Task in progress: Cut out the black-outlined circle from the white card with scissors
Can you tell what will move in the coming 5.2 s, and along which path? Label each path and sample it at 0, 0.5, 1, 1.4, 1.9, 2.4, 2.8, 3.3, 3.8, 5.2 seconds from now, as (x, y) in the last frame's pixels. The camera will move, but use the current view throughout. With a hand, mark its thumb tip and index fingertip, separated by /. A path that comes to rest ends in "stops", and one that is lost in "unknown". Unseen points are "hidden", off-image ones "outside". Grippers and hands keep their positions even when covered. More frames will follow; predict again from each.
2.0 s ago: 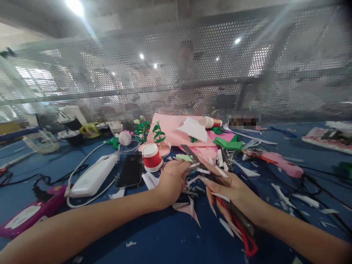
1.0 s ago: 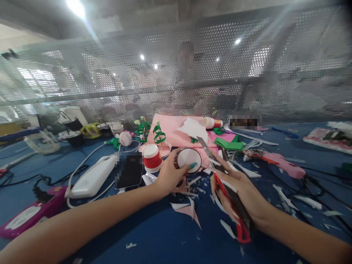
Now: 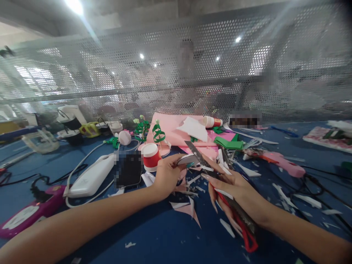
red-handled scissors: (227, 195) (227, 196) (228, 197) (226, 195) (230, 184) (232, 188) (229, 185) (229, 189) (228, 189) (225, 190)
left hand: (185, 166)/(191, 161) (185, 170)/(195, 162) (186, 169)/(196, 164) (188, 167)/(191, 162) (191, 165)/(185, 147) (188, 164)/(181, 148) (186, 161)/(180, 145) (191, 177)/(185, 144) (197, 175)/(186, 146) (201, 180)/(189, 146)
right hand: (207, 178)/(205, 155) (208, 178)/(205, 155) (207, 179)/(203, 156) (208, 177)/(203, 156) (218, 164)/(209, 159) (221, 164)/(223, 172) (221, 166)/(223, 168) (220, 167)/(218, 169) (219, 167)/(219, 176) (211, 173)/(211, 176)

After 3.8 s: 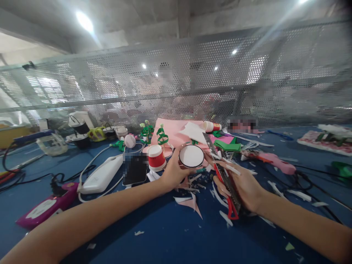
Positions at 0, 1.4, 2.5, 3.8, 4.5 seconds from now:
white card circle with black outline: (191, 156) (196, 160) (200, 165) (192, 168) (192, 168)
red-handled scissors: (225, 181) (223, 182) (226, 178) (215, 165) (215, 164)
left hand: (198, 172)/(188, 146) (202, 176)/(191, 146) (205, 180)/(197, 149) (201, 182)/(196, 151) (202, 183)/(199, 150)
right hand: (218, 163)/(217, 171) (211, 168)/(211, 171) (212, 164)/(215, 170) (216, 168)/(203, 158) (217, 169)/(204, 161)

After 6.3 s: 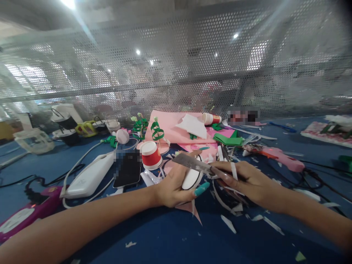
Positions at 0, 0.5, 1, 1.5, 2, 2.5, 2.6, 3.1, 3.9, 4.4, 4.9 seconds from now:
white card circle with black outline: (191, 177) (191, 176) (192, 176) (189, 165) (187, 157) (188, 157) (187, 156) (191, 159) (196, 158) (206, 160) (200, 161)
red-handled scissors: (215, 172) (214, 173) (214, 173) (218, 163) (227, 150) (228, 154) (228, 154) (225, 155) (224, 159) (229, 155) (221, 163)
left hand: (201, 192)/(204, 154) (201, 189)/(206, 157) (203, 190)/(207, 157) (202, 179)/(190, 144) (197, 171)/(181, 140) (198, 171)/(183, 139) (196, 169)/(183, 139) (201, 176)/(187, 142) (201, 180)/(186, 143) (198, 168)/(194, 142) (206, 188)/(201, 147)
right hand: (218, 176)/(201, 167) (218, 177)/(201, 167) (217, 177)/(201, 167) (220, 167)/(206, 159) (224, 153)/(218, 149) (217, 165)/(218, 154) (216, 166)/(218, 153) (212, 170)/(217, 158) (213, 173)/(214, 165) (217, 163)/(216, 159) (210, 173)/(212, 173)

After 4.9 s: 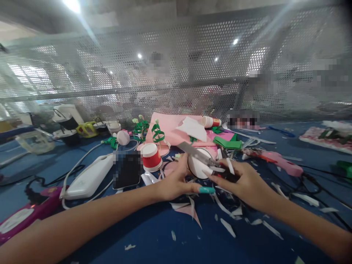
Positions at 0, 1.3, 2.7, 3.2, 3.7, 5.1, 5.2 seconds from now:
white card circle with black outline: (201, 164) (189, 163) (191, 173) stops
red-handled scissors: (221, 166) (224, 158) (217, 168) (217, 170) stops
left hand: (206, 190)/(201, 150) (196, 182)/(188, 143) (201, 188)/(203, 157) (200, 189)/(201, 161) (199, 184)/(200, 159) stops
right hand: (210, 176)/(212, 176) (218, 169)/(212, 155) (214, 173)/(212, 168) (213, 172)/(211, 167) (213, 172)/(211, 166) stops

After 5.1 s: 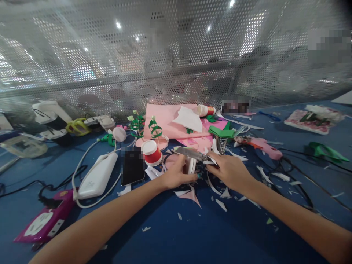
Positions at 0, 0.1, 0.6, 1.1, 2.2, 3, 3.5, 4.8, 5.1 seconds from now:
red-handled scissors: (211, 161) (211, 161) (208, 166) (210, 162) (209, 162) (217, 156) (217, 156) (212, 163) (216, 159)
left hand: (199, 177)/(197, 156) (199, 177)/(197, 156) (199, 173)/(197, 153) (200, 175)/(199, 151) (199, 173)/(197, 151) (198, 171)/(189, 143) (198, 173)/(188, 145) (200, 178)/(194, 149) (200, 177)/(195, 149)
right hand: (208, 164)/(205, 158) (208, 165)/(205, 158) (206, 168)/(204, 161) (208, 164)/(206, 158) (207, 165)/(208, 161) (210, 156)/(218, 160) (210, 157)/(215, 160) (209, 165)/(207, 166) (210, 161)/(212, 164)

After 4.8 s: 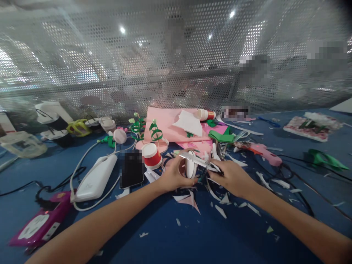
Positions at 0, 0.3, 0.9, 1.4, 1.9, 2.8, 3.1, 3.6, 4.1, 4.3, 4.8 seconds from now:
white card circle with black outline: (191, 166) (191, 166) (187, 161) (182, 158) (179, 159) (185, 162) (188, 163) (190, 160) hidden hidden hidden
red-handled scissors: (212, 167) (216, 164) (220, 159) (218, 158) (221, 159) (222, 161) (251, 181) stops
left hand: (199, 182)/(195, 153) (200, 182)/(195, 153) (197, 175)/(184, 143) (189, 166)/(184, 145) (188, 163)/(182, 150) (194, 177)/(198, 154) (196, 171)/(185, 146) (190, 164)/(185, 139) unknown
right hand: (209, 170)/(207, 171) (210, 166)/(212, 169) (214, 161)/(220, 166) (214, 161)/(220, 161) (216, 157)/(226, 144) (217, 168)/(243, 144) (204, 179)/(209, 163) (202, 171)/(219, 145) (196, 175)/(205, 145) (198, 171)/(211, 142) (209, 165)/(218, 141)

